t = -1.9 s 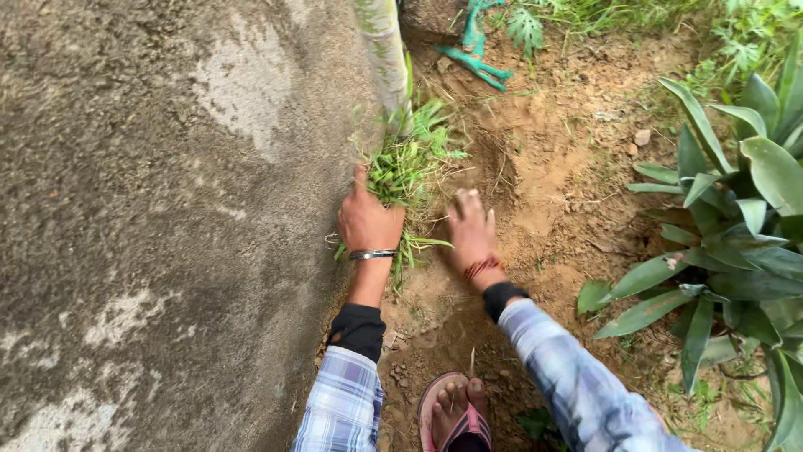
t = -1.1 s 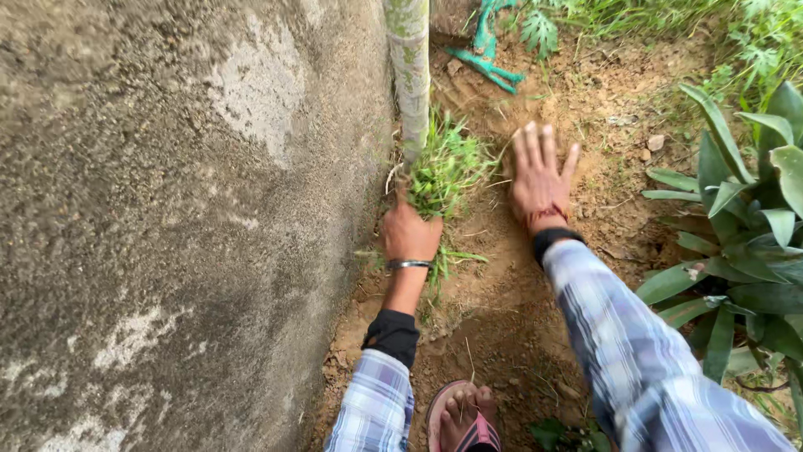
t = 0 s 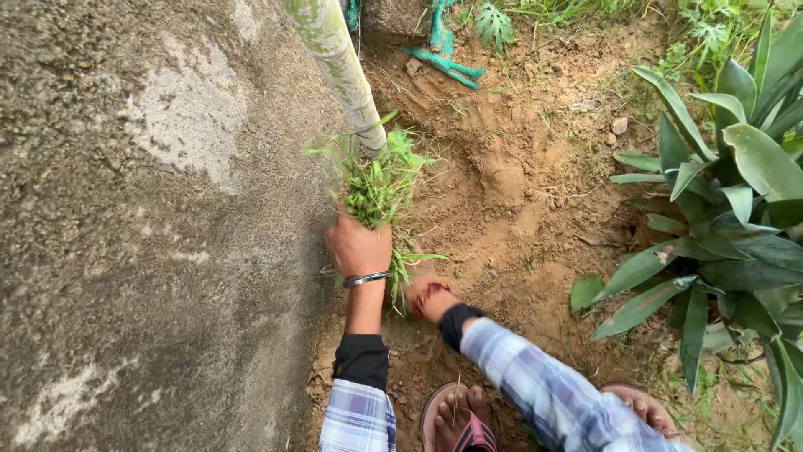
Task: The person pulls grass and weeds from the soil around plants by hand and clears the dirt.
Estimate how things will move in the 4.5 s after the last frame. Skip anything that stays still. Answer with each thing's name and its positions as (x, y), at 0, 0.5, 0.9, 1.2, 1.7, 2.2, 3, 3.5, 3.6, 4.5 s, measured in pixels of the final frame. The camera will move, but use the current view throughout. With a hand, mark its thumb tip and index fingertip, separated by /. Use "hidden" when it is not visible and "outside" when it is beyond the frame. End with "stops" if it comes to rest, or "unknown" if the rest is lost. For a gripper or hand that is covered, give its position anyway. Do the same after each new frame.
bunch of green grass and weeds: (378, 188) (444, 184) (460, 194) (460, 195) (457, 190) (464, 189) (460, 190) (458, 190) (457, 189) (461, 179)
left hand: (377, 214)/(348, 191) (436, 217)/(399, 178) (438, 214)/(430, 198) (440, 215)/(432, 200) (443, 212)/(431, 195) (443, 212)/(432, 191) (437, 212)/(430, 196) (439, 213)/(428, 191) (440, 215)/(427, 191) (462, 156)/(460, 146)
right hand: (414, 271)/(417, 241) (510, 163)/(534, 135) (547, 118)/(588, 89) (541, 117)/(538, 136) (518, 165)/(518, 150) (592, 180)/(622, 165) (534, 99)/(545, 87) (506, 79)/(504, 99) (504, 91)/(505, 107) (479, 117)/(479, 141)

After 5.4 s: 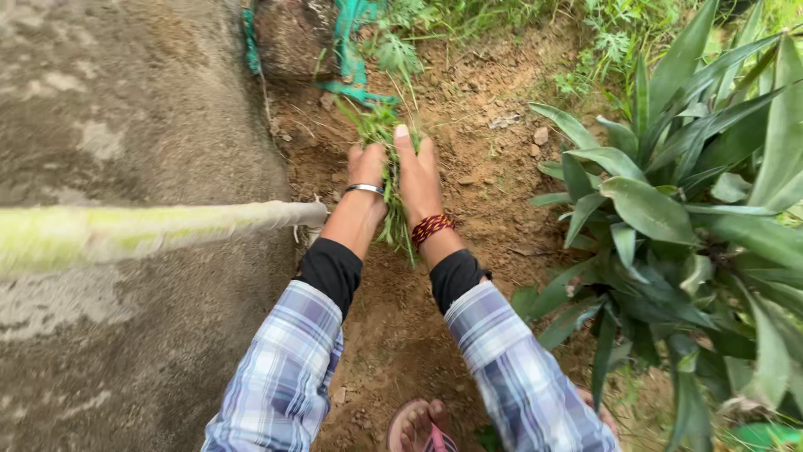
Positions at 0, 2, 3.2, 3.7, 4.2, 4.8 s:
bunch of green grass and weeds: (388, 163) outside outside outside outside outside
right hand: (403, 132)/(414, 131) outside outside outside outside outside

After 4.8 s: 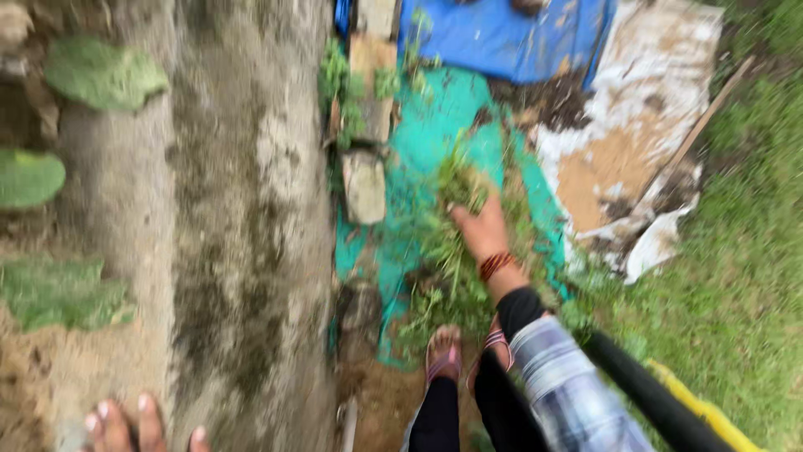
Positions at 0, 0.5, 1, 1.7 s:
bunch of green grass and weeds: (457, 207) (437, 222) (445, 227) (497, 77)
left hand: (197, 414)/(144, 385) (209, 410)/(151, 383) (187, 329)/(151, 269) (249, 313)/(219, 280)
right hand: (452, 206)/(480, 174) (431, 235)/(464, 200) (438, 239)/(472, 199) (494, 100)/(527, 53)

